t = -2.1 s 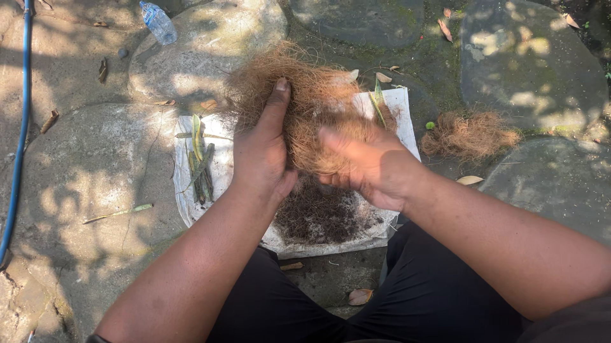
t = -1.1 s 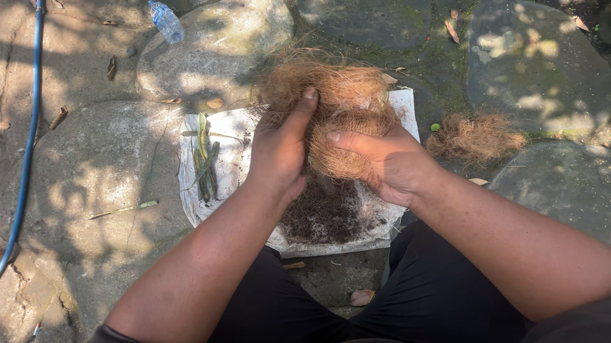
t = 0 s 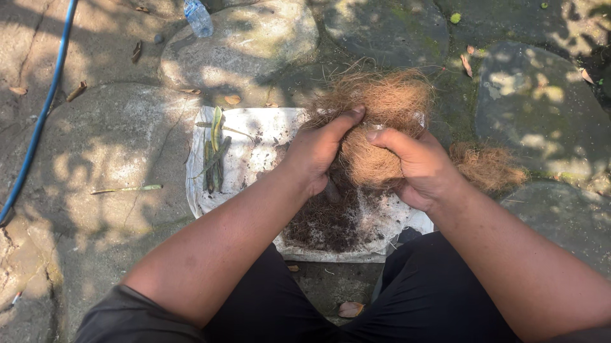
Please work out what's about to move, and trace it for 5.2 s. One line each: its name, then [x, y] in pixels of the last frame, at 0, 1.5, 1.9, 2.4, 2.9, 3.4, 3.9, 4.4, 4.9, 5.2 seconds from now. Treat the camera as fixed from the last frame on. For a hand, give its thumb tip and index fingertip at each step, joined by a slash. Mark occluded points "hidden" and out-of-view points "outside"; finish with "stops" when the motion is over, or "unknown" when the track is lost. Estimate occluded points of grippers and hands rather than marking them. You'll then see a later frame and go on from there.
clump of brown coconut fiber: [374, 122] [379, 117] [372, 103] [356, 124] [359, 138] [361, 139] [356, 129] [357, 123] [352, 112] [407, 141]
left hand: [361, 112]/[356, 126] [351, 105]/[340, 88] [348, 106]/[320, 92] [351, 127]/[340, 77] [363, 131]/[350, 93] [362, 123]/[362, 113] [350, 101]/[348, 96] [342, 92]/[344, 95] [333, 98]/[328, 81] [346, 133]/[395, 119]
right hand: [377, 136]/[369, 125] [380, 121]/[386, 93] [404, 102]/[399, 89] [394, 118]/[391, 101] [389, 116]/[387, 95] [390, 116]/[388, 107] [390, 115]/[383, 111] [398, 108]/[381, 112] [407, 121]/[417, 83] [418, 133]/[398, 111]

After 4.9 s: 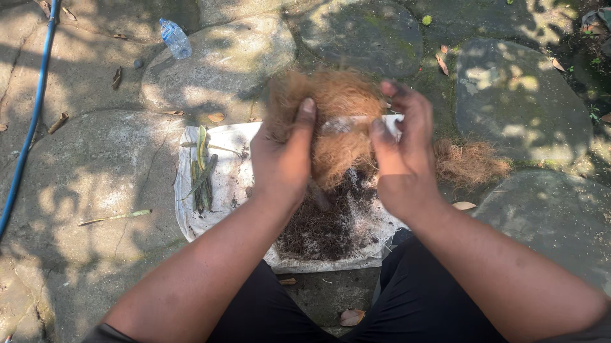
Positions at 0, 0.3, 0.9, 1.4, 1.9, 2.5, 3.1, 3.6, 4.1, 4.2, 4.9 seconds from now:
clump of brown coconut fiber: [329, 119] [383, 143] [355, 173] [352, 173] [331, 154] [355, 166] [356, 185] [333, 165] [305, 131] [307, 131] [328, 132]
left hand: [309, 107]/[305, 92] [322, 140]/[370, 123] [344, 165]/[338, 116] [374, 201]/[340, 129] [290, 118]/[330, 109] [320, 133]/[348, 112] [335, 156]/[335, 123] [311, 128]/[345, 127] [246, 84]/[316, 75] [241, 84]/[315, 75] [299, 111]/[342, 115]
right hand: [381, 125]/[388, 89] [393, 135]/[374, 116] [347, 197]/[354, 145] [349, 207]/[333, 159] [383, 123]/[362, 92] [359, 154]/[366, 116] [332, 194]/[333, 153] [345, 146]/[341, 110] [358, 188]/[343, 152] [346, 207]/[332, 174] [338, 173]/[345, 159]

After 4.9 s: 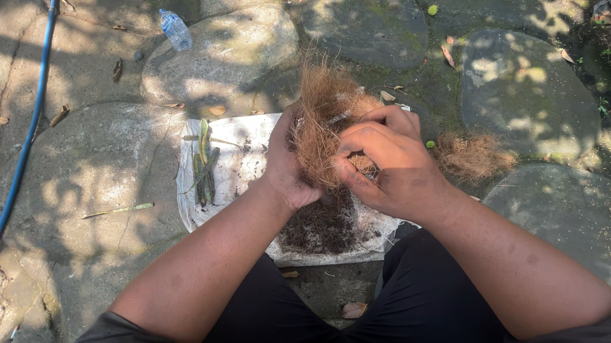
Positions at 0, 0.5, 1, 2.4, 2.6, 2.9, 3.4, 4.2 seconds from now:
clump of brown coconut fiber: [327, 124] [343, 117] [335, 110] [336, 134] [333, 136] [341, 166] [344, 154] [335, 184]
left hand: [297, 103]/[341, 106] [270, 102]/[302, 104] [324, 119]/[293, 88] [305, 94]/[345, 97] [306, 97]/[349, 107] [320, 114]/[366, 127] [315, 111]/[314, 81] [319, 138]/[346, 119]
right hand: [337, 166]/[343, 151] [384, 126]/[394, 110] [347, 141]/[366, 118] [366, 125]/[388, 96] [353, 142]/[346, 127] [330, 175]/[319, 157] [340, 137]/[340, 108] [315, 178]/[333, 109]

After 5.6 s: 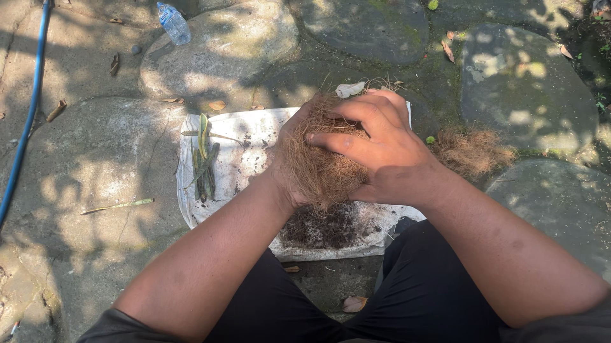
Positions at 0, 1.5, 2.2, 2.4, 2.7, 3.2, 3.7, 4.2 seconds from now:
clump of brown coconut fiber: [323, 157] [323, 167] [301, 182] [304, 137] [269, 121] [236, 107] [229, 100] [241, 125]
left hand: [317, 105]/[353, 100] [329, 114]/[360, 101] [304, 124]/[335, 111] [280, 103]/[322, 92] [239, 85]/[273, 69] [192, 64]/[229, 49] [190, 48]/[230, 40] [203, 71]/[246, 64]
right hand: [335, 197]/[315, 144] [333, 155]/[321, 121] [300, 188]/[294, 123] [295, 154]/[320, 84] [430, 27]/[430, 15] [316, 153]/[329, 138] [311, 170]/[327, 151] [350, 56]/[349, 48]

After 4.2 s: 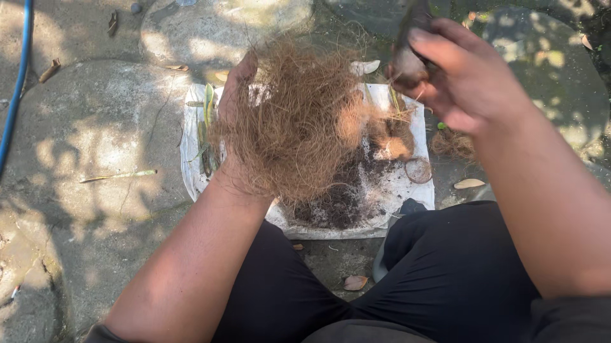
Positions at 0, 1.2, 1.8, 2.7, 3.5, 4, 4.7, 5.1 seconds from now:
clump of brown coconut fiber: [294, 119] [352, 180] [386, 145] [393, 157] [384, 173] [396, 156] [397, 159] [387, 169]
snake plant cutting with soil-packed base: [412, 40] [340, 104] [338, 81] [337, 108] [377, 117] [403, 115] [402, 110] [392, 119]
left hand: [255, 52]/[309, 47] [331, 126]/[370, 134] [329, 120]/[363, 113] [384, 165]/[368, 134] [358, 159]/[377, 141] [384, 168]/[383, 143] [377, 170]/[374, 130] [356, 161]/[371, 153]
right hand: [422, 40]/[416, 28] [389, 179]/[383, 149] [409, 146]/[395, 129] [337, 273]/[326, 215] [388, 207]/[402, 139] [401, 169]/[392, 125] [417, 187]/[420, 126] [382, 197]/[396, 141]

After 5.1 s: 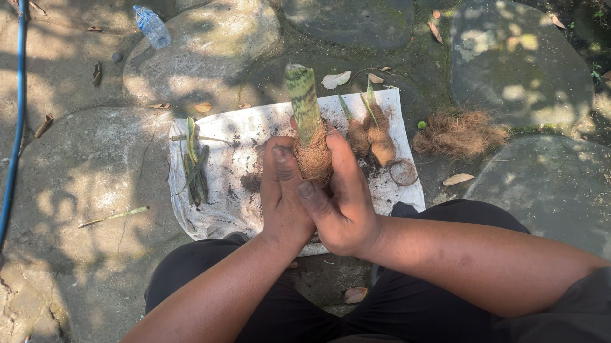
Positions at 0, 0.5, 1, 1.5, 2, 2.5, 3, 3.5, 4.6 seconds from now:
clump of brown coconut fiber: [313, 157] [337, 141] [333, 143] [342, 137] [330, 150] [326, 155] [325, 178] [323, 163] [312, 162]
snake plant cutting with soil-packed base: [305, 107] [338, 91] [356, 84] [371, 89] [364, 93] [331, 97] [304, 138] [318, 102] [317, 90]
left hand: [279, 154]/[305, 147] [303, 157]/[317, 139] [295, 151]/[324, 146] [303, 158]/[326, 146] [301, 152]/[329, 145] [317, 151]/[342, 159] [306, 152]/[336, 163] [303, 151]/[334, 156] [269, 138]/[310, 133]
right hand: [305, 183]/[312, 126] [310, 136]/[312, 128] [300, 153]/[309, 129] [307, 145]/[322, 130] [299, 161]/[309, 142] [302, 179]/[305, 155] [307, 203]/[301, 166] [298, 194]/[296, 164] [336, 121]/[338, 112]

